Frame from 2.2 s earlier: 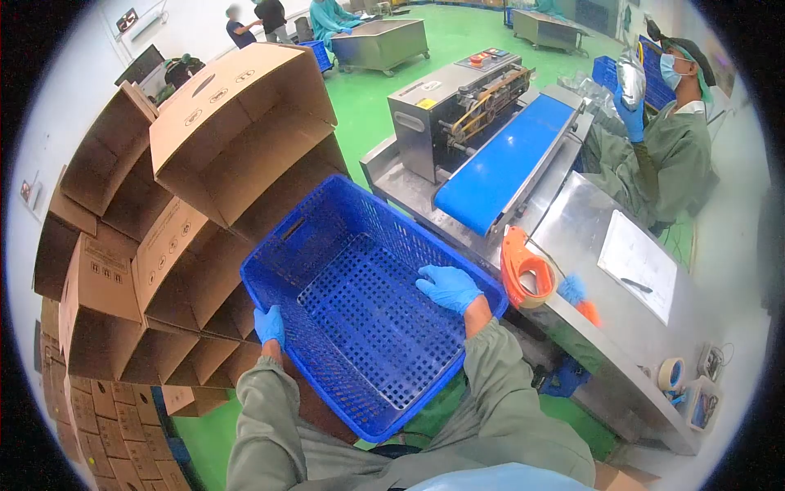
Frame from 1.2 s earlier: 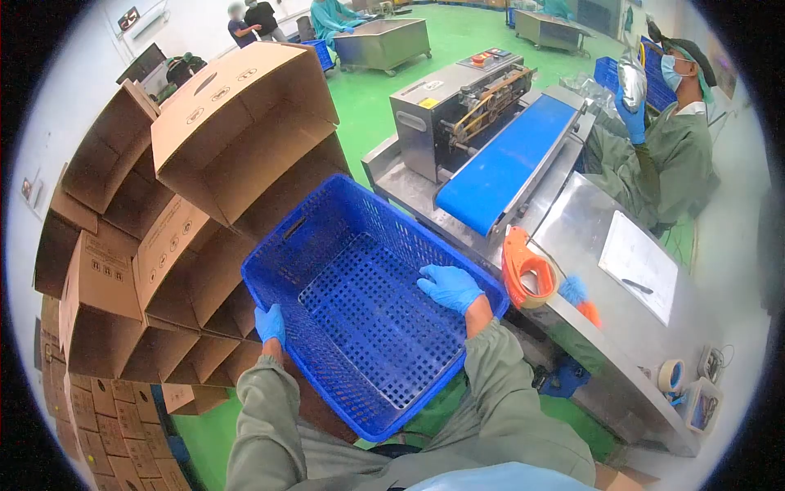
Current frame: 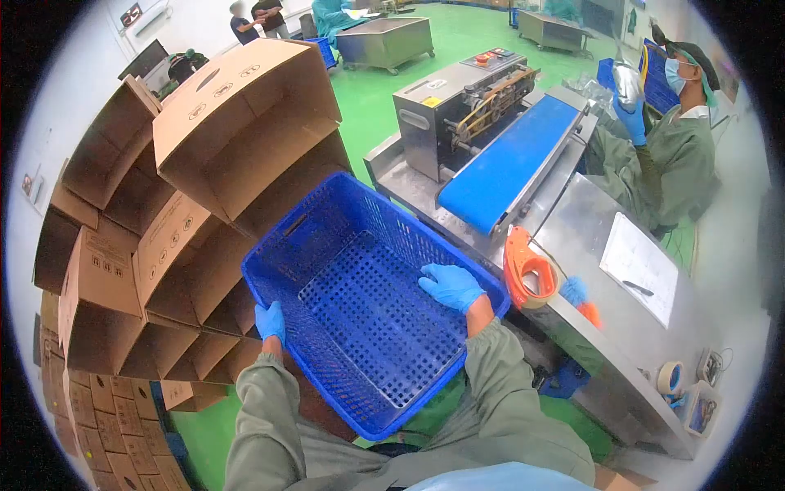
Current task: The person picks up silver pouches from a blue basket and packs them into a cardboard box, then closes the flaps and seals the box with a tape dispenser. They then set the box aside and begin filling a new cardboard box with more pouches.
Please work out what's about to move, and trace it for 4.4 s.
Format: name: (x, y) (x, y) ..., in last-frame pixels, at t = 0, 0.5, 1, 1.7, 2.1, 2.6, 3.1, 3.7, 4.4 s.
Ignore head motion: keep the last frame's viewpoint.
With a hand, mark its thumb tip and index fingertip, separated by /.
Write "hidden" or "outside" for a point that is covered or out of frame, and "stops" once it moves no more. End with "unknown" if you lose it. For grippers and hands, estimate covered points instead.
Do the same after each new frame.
silver pouch with yellow label: (627, 83) (627, 83) (627, 83) (627, 83) (627, 83) (505, 171) (277, 325) (220, 468) (180, 474)
left hand: (275, 302)/(269, 299) (275, 303)/(270, 301) (275, 303)/(270, 300) (274, 303)/(270, 299) (274, 303)/(269, 301) (277, 301)/(272, 298) (271, 345)/(283, 316) (244, 465)/(248, 459) (221, 490)/(229, 484)

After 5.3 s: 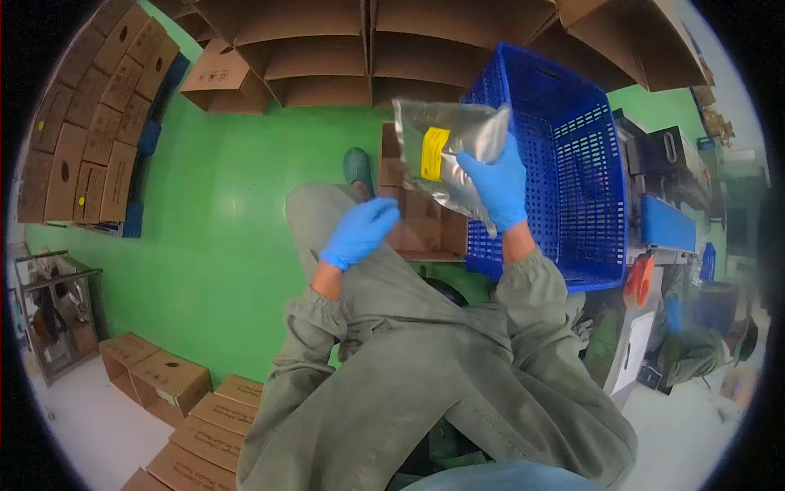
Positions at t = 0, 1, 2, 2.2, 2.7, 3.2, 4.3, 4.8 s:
silver pouch with yellow label: (448, 157) (419, 163) (414, 166) stops
left hand: (393, 213)/(393, 206) (400, 156)/(388, 140) (384, 151)/(377, 141) (385, 146)/(378, 135) (387, 184)/(378, 185) (372, 189)/(368, 184) (382, 152)/(376, 156) (368, 157)/(361, 160)
right hand: (465, 153)/(494, 131) (427, 198)/(438, 188) (403, 180)/(425, 154) (401, 184)/(423, 155) (413, 234)/(416, 233) (459, 282)/(461, 277) (446, 273)/(446, 271) (444, 268)/(443, 269)

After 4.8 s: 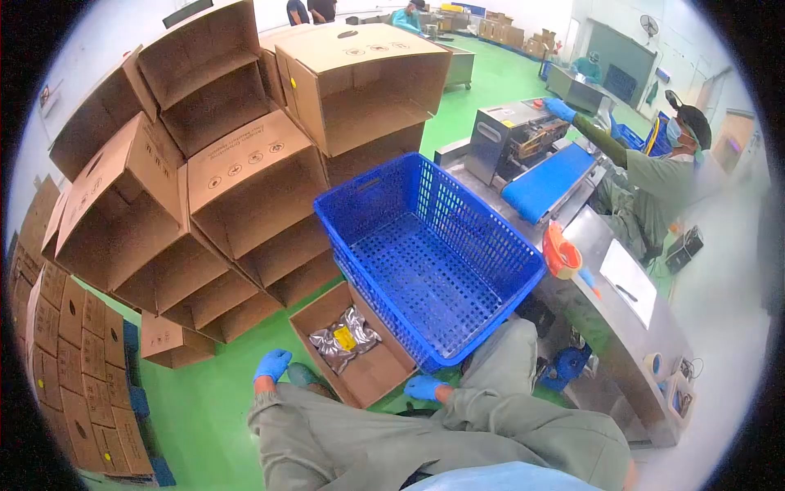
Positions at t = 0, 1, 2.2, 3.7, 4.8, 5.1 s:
silver pouch with yellow label: hidden (591, 155) (591, 155) (430, 202) (279, 351) (287, 359)
left hand: (289, 355)/(289, 359) (288, 352)/(289, 357) (288, 353)/(288, 357) (357, 342)/(368, 336) (268, 345)/(289, 319) (270, 343)/(294, 317)
right hand: (405, 392)/(409, 392) (404, 391)/(408, 389) (394, 410)/(398, 407) (466, 174)/(477, 140) (282, 366)/(267, 325) (286, 362)/(272, 319)

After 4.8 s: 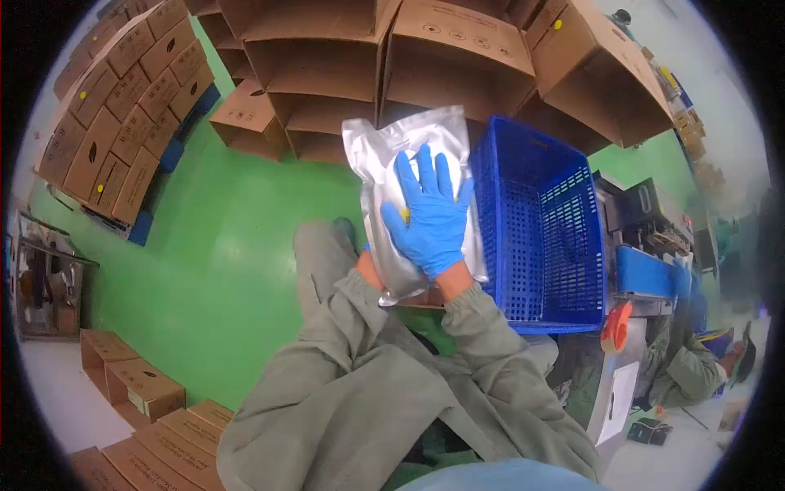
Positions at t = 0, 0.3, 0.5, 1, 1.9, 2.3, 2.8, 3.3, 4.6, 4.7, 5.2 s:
silver pouch with yellow label: (415, 203) (422, 215) (423, 219) (379, 223) (416, 216) (441, 245) (411, 273) stops
silver pouch with yellow label: hidden hidden (685, 287) (685, 287) (685, 287) (685, 287) (685, 287) (511, 231) (432, 198) (409, 196) (361, 270)
left hand: (379, 188)/(412, 183) (389, 188)/(425, 185) (387, 178)/(424, 178) (352, 221)/(331, 204) (370, 214)/(381, 221) (346, 239)/(347, 230) (346, 225)/(353, 221) (365, 220)/(372, 219) (372, 216)/(374, 197) (357, 208)/(347, 187) (324, 238)/(326, 237)
right hand: (396, 216)/(415, 172) (406, 216)/(433, 171) (448, 204)/(469, 184) (409, 230)/(414, 228) (494, 262)/(469, 235) (438, 236)/(450, 210) (512, 223)/(517, 214) (497, 262)/(507, 270) (447, 212)/(461, 188) (420, 223)/(430, 205) (382, 259)/(385, 265)

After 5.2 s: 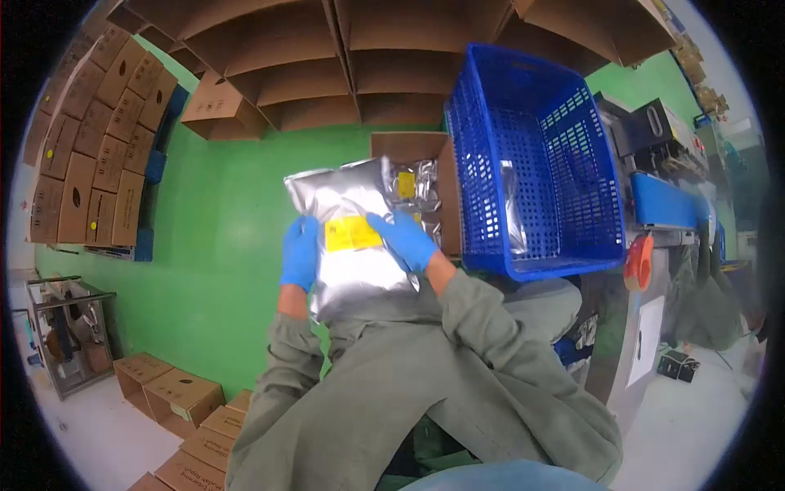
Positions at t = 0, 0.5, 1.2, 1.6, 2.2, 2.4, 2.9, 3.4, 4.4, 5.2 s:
silver pouch with yellow label: (352, 238) (439, 179) (407, 177) (407, 177) (407, 177) (407, 177) (407, 177) (407, 177) (407, 177) hidden
silver pouch with yellow label: (513, 209) (513, 209) (510, 206) (509, 205) (514, 117) (433, 135) (404, 145) (442, 222) (414, 211) hidden
silver pouch with yellow label: hidden hidden hidden (655, 176) (655, 176) (655, 176) (655, 176) (595, 181) (510, 193) (436, 157)
left hand: (306, 212)/(311, 209) (389, 214)/(394, 214) (374, 209)/(382, 205) (374, 212)/(382, 210) (444, 148)/(472, 149) (426, 160)/(437, 148) (389, 163)/(383, 160) (428, 215)/(442, 222) (441, 228)/(435, 223) (407, 164)/(410, 158)
right hand: (373, 220)/(380, 225) (445, 174)/(466, 151) (471, 122)/(466, 114) (498, 220)/(501, 233) (535, 176)/(535, 144) (498, 167)/(535, 125) (434, 169)/(441, 164) (426, 186)/(431, 173) (505, 212)/(515, 220) (447, 176)/(444, 172)

